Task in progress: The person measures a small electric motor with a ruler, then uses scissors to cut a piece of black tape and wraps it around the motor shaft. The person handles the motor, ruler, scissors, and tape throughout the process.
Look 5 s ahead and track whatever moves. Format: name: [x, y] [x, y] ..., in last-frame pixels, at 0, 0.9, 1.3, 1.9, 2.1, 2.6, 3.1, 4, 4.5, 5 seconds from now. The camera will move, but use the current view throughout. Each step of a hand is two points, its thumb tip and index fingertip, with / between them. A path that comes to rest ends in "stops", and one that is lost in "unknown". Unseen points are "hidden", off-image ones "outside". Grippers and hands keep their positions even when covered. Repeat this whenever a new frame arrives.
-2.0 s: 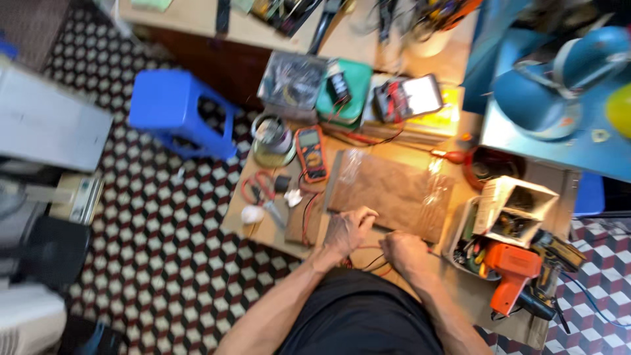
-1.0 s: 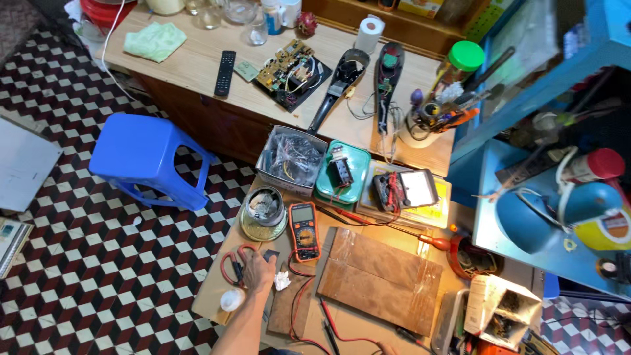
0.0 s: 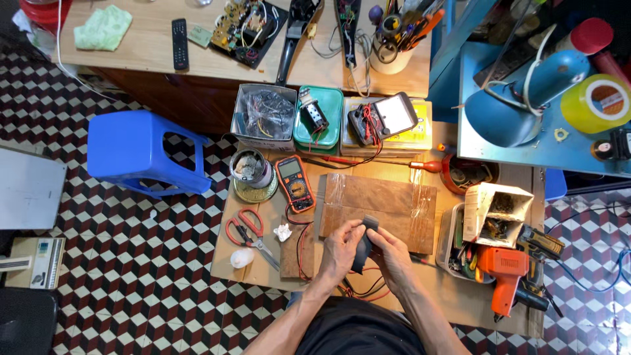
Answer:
small black electric motor: [313, 113] [309, 109] [310, 107] [375, 225] [379, 223] [381, 227] [381, 228] [381, 227] [377, 219] [377, 219]
piece of black tape: [363, 245] [393, 284] [400, 256] [411, 230] [405, 234] [405, 234] [405, 234] [408, 234] [411, 228] [406, 237]
left hand: [361, 229]/[362, 224] [329, 110]/[294, 109] [327, 121]/[299, 102] [366, 238]/[376, 211] [368, 238]/[377, 211] [389, 234]/[386, 217] [390, 234]/[386, 218] [392, 232]/[387, 217] [393, 238]/[390, 228] [395, 238]/[396, 232]
right hand: [372, 231]/[365, 226] [404, 279]/[398, 274] [404, 250]/[397, 246] [405, 223]/[404, 218] [392, 223]/[387, 220] [394, 224]/[392, 228] [395, 226]/[391, 228] [407, 240]/[403, 237] [406, 241]/[402, 234] [410, 236]/[409, 233]

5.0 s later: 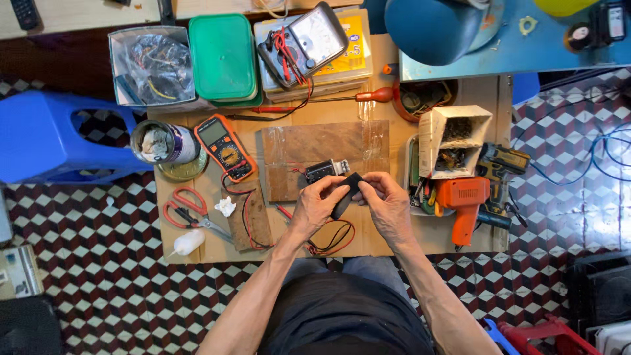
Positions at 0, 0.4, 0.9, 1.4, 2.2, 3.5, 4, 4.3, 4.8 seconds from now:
piece of black tape: [346, 194] [345, 193] [340, 182] [340, 176] stops
left hand: [345, 189]/[347, 181] [338, 186]/[340, 181] [336, 176]/[334, 172] [335, 175]/[333, 168] [334, 175]/[333, 170] stops
right hand: [362, 184]/[361, 179] [359, 190]/[359, 187] [352, 180]/[349, 180] [350, 178]/[350, 173] stops

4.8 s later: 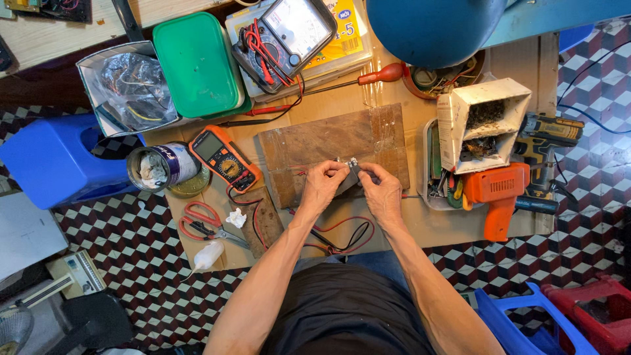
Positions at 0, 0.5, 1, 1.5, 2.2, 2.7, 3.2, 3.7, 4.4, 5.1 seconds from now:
piece of black tape: [349, 178] [349, 178] [349, 179] [354, 184] [381, 199] [336, 188] [313, 185] hidden hidden [298, 186]
left hand: [348, 169]/[346, 169] [347, 169]/[346, 169] [347, 169]/[347, 169] [352, 174]/[352, 173] [382, 186]/[384, 181] [326, 175]/[331, 168] [304, 172]/[308, 169] [300, 156]/[304, 154] [296, 158]/[302, 155] [286, 174]/[293, 171]
right hand: [361, 173]/[361, 167] [361, 172]/[360, 167] [361, 173]/[360, 167] [376, 178]/[375, 167] [405, 196]/[406, 186] [346, 161]/[346, 144] outside outside outside unknown

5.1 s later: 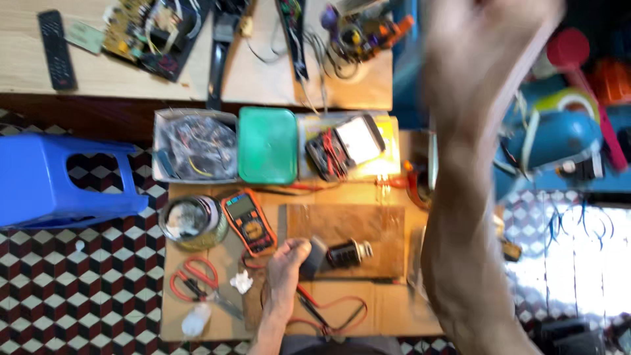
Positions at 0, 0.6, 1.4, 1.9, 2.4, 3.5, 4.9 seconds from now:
piece of black tape: [313, 258] [380, 278] [333, 255] [362, 283] [365, 282] [363, 283] [330, 280]
metal ruler: [424, 140] [444, 248] [414, 258] [400, 248] [396, 239] [396, 244] [395, 255]
left hand: [306, 245]/[309, 243] [375, 267]/[374, 261] [343, 241]/[342, 239] [366, 271]/[363, 268] [369, 273]/[366, 267] [373, 283]/[371, 277] [331, 276]/[329, 272]

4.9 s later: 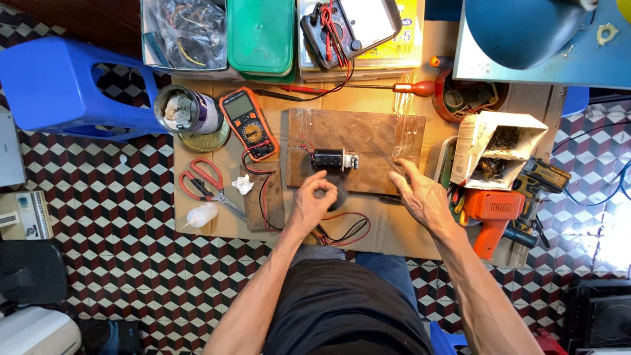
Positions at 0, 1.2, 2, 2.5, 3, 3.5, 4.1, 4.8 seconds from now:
piece of black tape: [333, 193] [352, 197] [355, 197] [357, 196] [358, 195] [391, 161] [380, 171] [369, 183]
metal ruler: [406, 173] [396, 173] [396, 173] [396, 172] [397, 173] [412, 177] [448, 190] [444, 179]
left hand: [334, 189]/[333, 186] [362, 196]/[359, 192] [358, 189]/[357, 188] [359, 190]/[358, 188] [354, 187]/[354, 185] [387, 151]/[388, 145] [388, 157]/[388, 157] [383, 170]/[385, 169]
right hand: [395, 175]/[399, 166] [384, 180]/[387, 160] [384, 181]/[387, 161] [385, 180]/[386, 161] [386, 178]/[388, 161] [409, 177]/[419, 157] [436, 204]/[433, 173] [436, 190]/[428, 163]

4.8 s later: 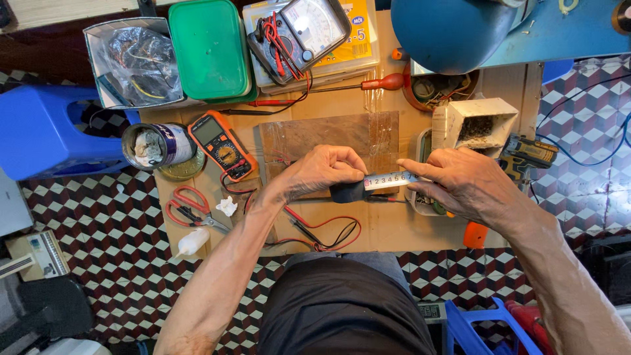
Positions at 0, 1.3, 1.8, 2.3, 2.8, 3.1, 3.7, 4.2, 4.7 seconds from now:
piece of black tape: [347, 190] [347, 201] [355, 200] [360, 196] [369, 189] [370, 197] [320, 196] hidden hidden
metal ruler: [419, 177] [421, 181] [443, 165] [455, 175] [456, 175] [452, 179] [396, 177] stops
left hand: [358, 175]/[362, 174] [361, 189]/[365, 178] [369, 181]/[372, 167] [377, 180]/[381, 165] [377, 180]/[379, 177] [374, 189]/[376, 185] [325, 190]/[322, 185] [337, 181]/[330, 160] [339, 179]/[332, 161]
right hand: [413, 190]/[401, 162] [409, 195]/[397, 166] [387, 189]/[387, 181] [400, 181]/[397, 179] [405, 179]/[401, 178] [402, 187]/[398, 189] [358, 183]/[357, 185] [361, 171]/[358, 171] [361, 172]/[358, 172]

